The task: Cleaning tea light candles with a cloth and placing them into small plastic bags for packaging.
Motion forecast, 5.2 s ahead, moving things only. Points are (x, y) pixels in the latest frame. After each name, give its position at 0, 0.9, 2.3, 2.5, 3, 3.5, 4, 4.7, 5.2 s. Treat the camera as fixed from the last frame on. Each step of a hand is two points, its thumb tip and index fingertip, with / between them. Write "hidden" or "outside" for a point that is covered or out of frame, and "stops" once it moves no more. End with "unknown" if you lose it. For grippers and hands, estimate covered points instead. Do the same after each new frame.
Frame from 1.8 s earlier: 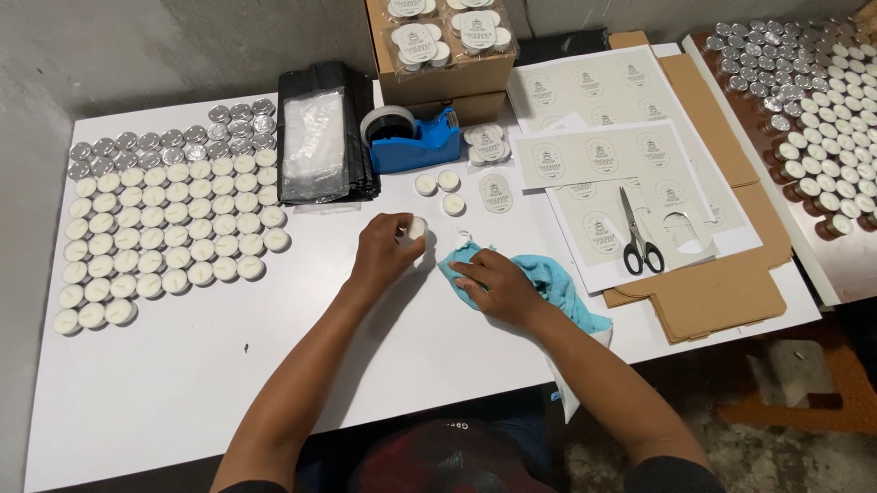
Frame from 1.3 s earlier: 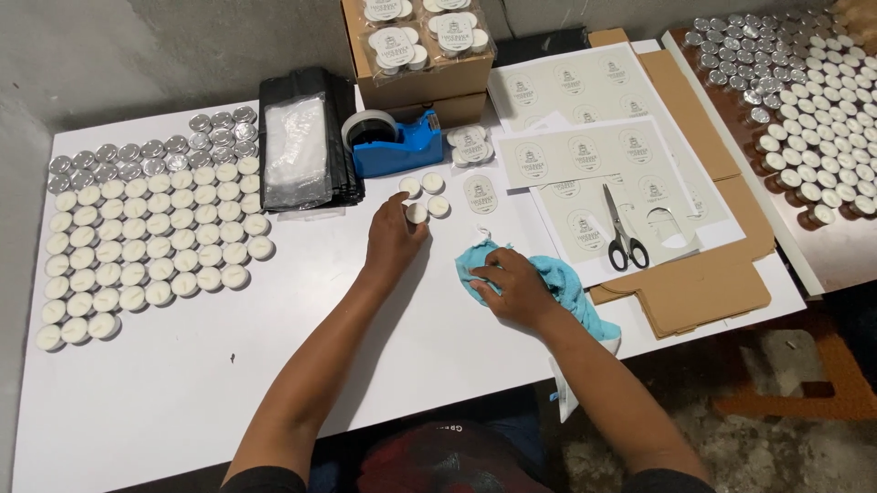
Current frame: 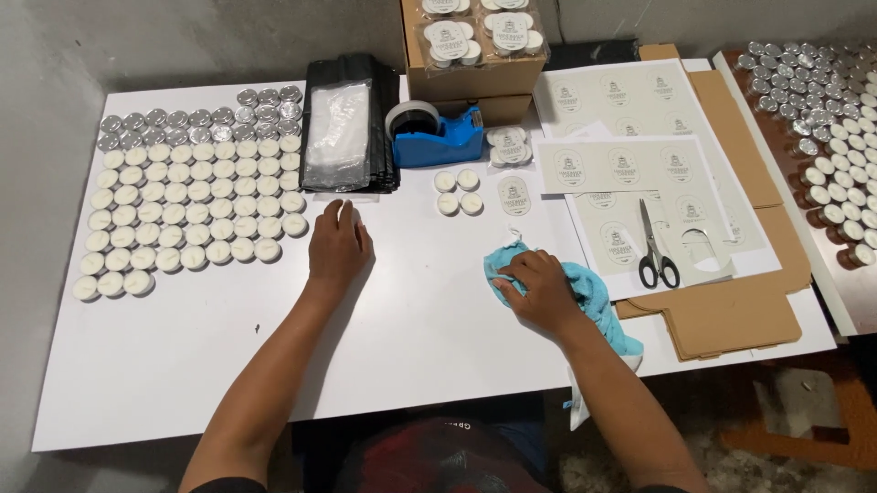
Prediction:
left hand: (358, 224)/(347, 204) (386, 197)/(349, 178) (382, 188)/(340, 152) (383, 188)/(341, 147) (349, 179)/(347, 161) (340, 175)/(341, 177) (334, 173)/(337, 176) (335, 176)/(337, 180) (334, 178)/(332, 182)

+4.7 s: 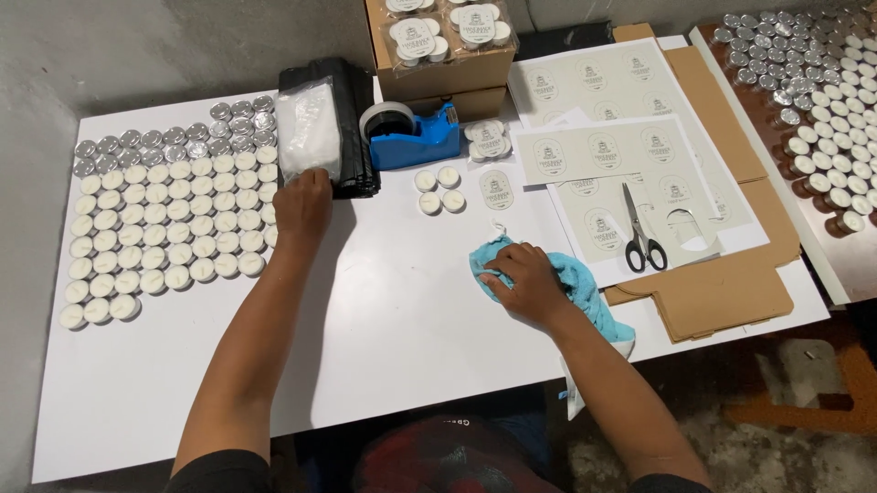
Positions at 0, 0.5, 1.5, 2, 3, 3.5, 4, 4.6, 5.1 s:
white tea light candle: (452, 200) (452, 200) (452, 200) (452, 200) (452, 200) (452, 200) (453, 200) (428, 232) (407, 258)
small clear plastic bag: hidden hidden (379, 284) (394, 303) (386, 324) (376, 310) (375, 305) (375, 308) (380, 311)
left hand: (314, 184)/(316, 187) (312, 186)/(310, 190) (348, 294)/(349, 284) (354, 292)/(368, 275) (385, 295)/(385, 290) (370, 284)/(370, 278) (361, 273)/(365, 272) (363, 277)/(368, 271) (367, 278)/(372, 272)
right hand: (482, 275)/(486, 272) (482, 274)/(486, 272) (469, 280)/(469, 252) (407, 295)/(407, 250) (403, 289)/(404, 292) (442, 258)/(437, 250) (454, 217)/(462, 188) (432, 251)/(430, 219) (414, 272)/(402, 245)

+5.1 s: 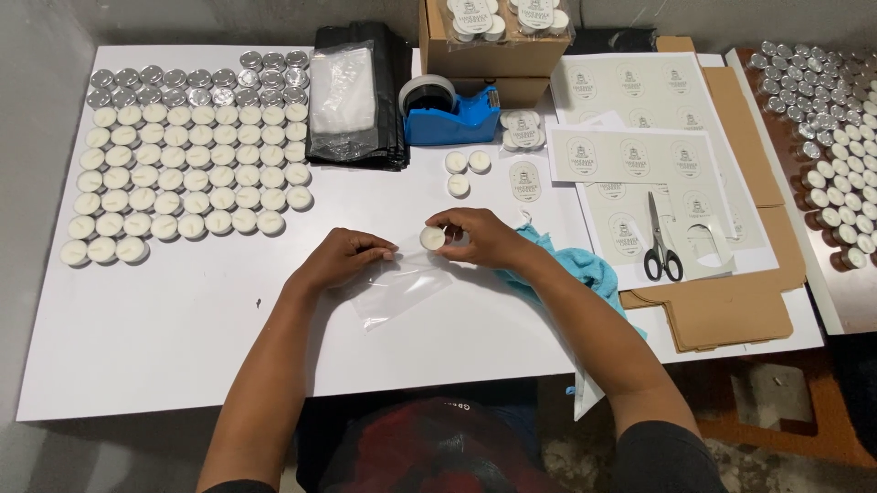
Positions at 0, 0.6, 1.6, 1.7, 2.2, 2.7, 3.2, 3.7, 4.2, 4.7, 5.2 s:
white tea light candle: (433, 237) (432, 259) (433, 271) (429, 272) (419, 274) (403, 281) (406, 273) (404, 279) (398, 280) (395, 273) (391, 266)
small clear plastic bag: (400, 286) (392, 287) (390, 289) (390, 289) (392, 278) (385, 280) (395, 277) (396, 287) (401, 275) (410, 268) (405, 257)
left hand: (392, 252)/(396, 247) (393, 251)/(397, 244) (398, 255)/(401, 245) (397, 255)/(399, 241) (373, 297)/(370, 259) (369, 311)/(358, 260) (386, 303)/(374, 260) (400, 245)/(397, 249) (406, 231)/(405, 238) (415, 231)/(417, 235) (349, 271)/(353, 256)
right hand: (441, 252)/(431, 223) (440, 276)/(427, 247) (440, 287)/(429, 261) (442, 285)/(430, 261) (445, 289)/(440, 284) (437, 297)/(421, 288) (431, 300)/(427, 268) (421, 264)/(416, 262) (422, 257)/(418, 258) (428, 263)/(418, 260) (470, 203)/(478, 185)

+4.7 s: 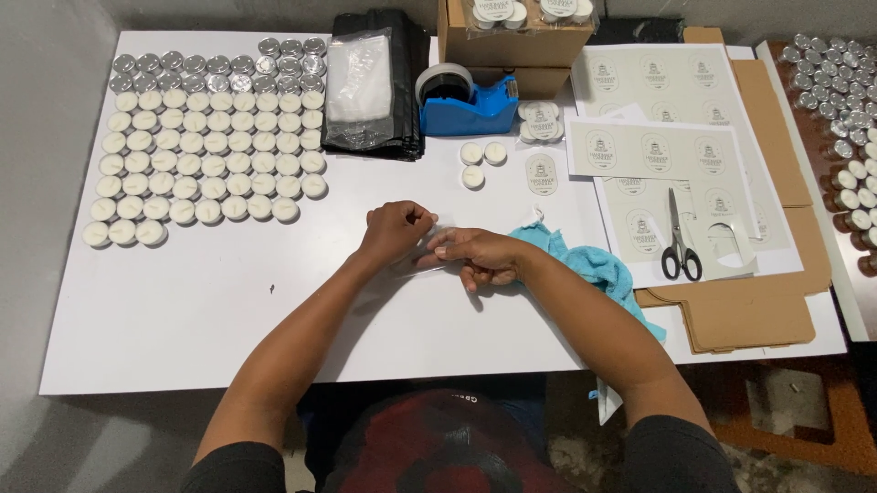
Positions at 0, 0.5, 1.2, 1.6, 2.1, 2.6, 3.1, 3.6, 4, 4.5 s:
white tea light candle: (473, 177) (473, 177) (476, 220) (459, 243) (451, 240) (428, 242) (416, 236) (414, 233) (409, 230) (400, 231)
left hand: (428, 220)/(430, 224) (361, 259)/(365, 243) (375, 260)/(372, 236) (379, 258)/(380, 233) (380, 256)/(382, 233) (380, 257)/(381, 234) (378, 257)/(381, 232) stops
right hand: (441, 253)/(430, 249) (485, 194)/(493, 176) (479, 235)/(484, 211) (463, 261)/(461, 235) (468, 258)/(471, 250) (480, 271)/(446, 255) (448, 306)/(434, 250) (452, 301)/(431, 244) (445, 293)/(426, 237) (447, 304)/(418, 256)

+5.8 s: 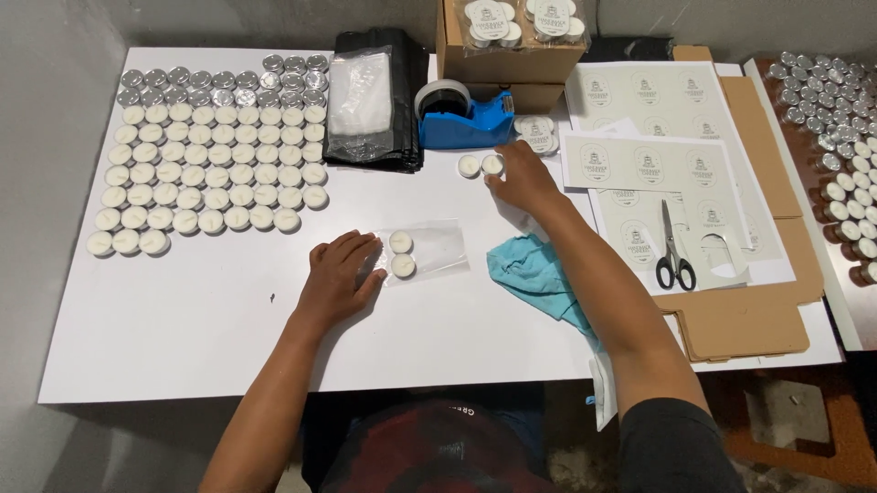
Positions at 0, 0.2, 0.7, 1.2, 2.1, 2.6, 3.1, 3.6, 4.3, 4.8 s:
white tea light candle: (492, 166) (491, 162) (472, 219) (457, 246) (433, 258) (428, 261) (422, 266) (431, 266) stops
white tea light candle: (469, 166) (469, 166) (469, 166) (469, 166) (469, 166) (469, 166) (469, 166) (469, 166) (469, 166) (486, 222)
left hand: (381, 271)/(378, 246) (382, 273)/(378, 244) (385, 277)/(378, 244) (384, 272)/(380, 244) (383, 272)/(379, 244) (395, 281)/(382, 244) (399, 283)/(384, 246) (388, 272)/(383, 248) stops
right hand: (491, 180)/(497, 150) (489, 174)/(497, 151) (478, 237)/(475, 207) (466, 262)/(457, 234) (462, 242)/(446, 237) (448, 267)/(444, 244) (438, 269)/(433, 257) (459, 241)/(454, 241) (467, 178)/(477, 156) (489, 238)/(491, 211)

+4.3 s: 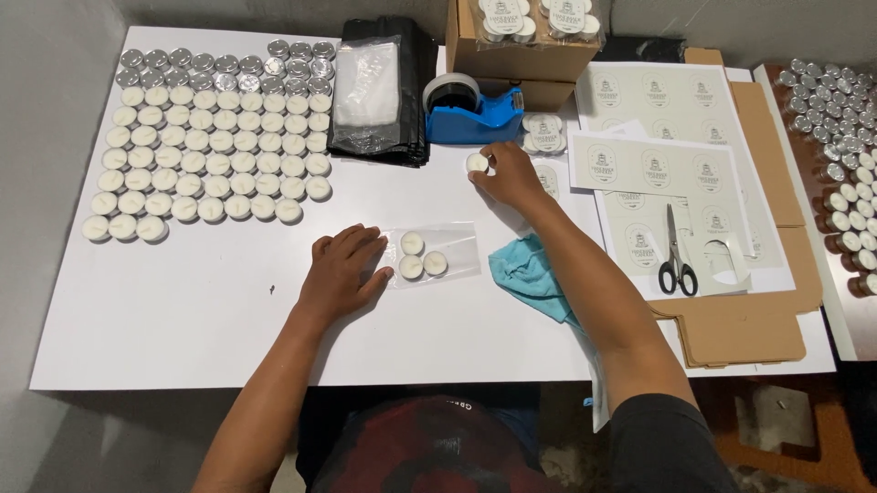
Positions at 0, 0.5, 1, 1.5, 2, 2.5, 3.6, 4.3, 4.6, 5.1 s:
white tea light candle: (412, 244) (412, 244) (412, 244) (412, 244) (412, 244) (412, 244) (412, 244) (402, 250) (403, 259) (410, 257)
white tea light candle: (434, 263) (434, 263) (434, 263) (434, 263) (434, 263) (434, 263) (434, 263) (426, 266) (431, 268) (426, 289)
white tea light candle: (477, 163) (494, 221) (473, 246) (458, 246) (440, 241) (430, 241) (429, 243) (422, 242) (421, 246) (433, 265)
left hand: (387, 269)/(385, 243) (389, 269)/(385, 243) (389, 269)/(385, 242) (390, 270)/(386, 243) (390, 270)/(387, 245) (394, 273)/(386, 244) (378, 254)/(385, 236) (374, 244)/(388, 234) (373, 258)/(382, 248) (387, 301)/(381, 286)
right hand: (475, 176)/(485, 154) (496, 238)/(498, 210) (478, 261)/(475, 234) (483, 261)/(476, 258) (477, 257)/(458, 255) (481, 259)/(452, 259) (488, 262)/(472, 264) (467, 293)/(447, 268) (467, 258)/(469, 255) (547, 189)/(559, 167)

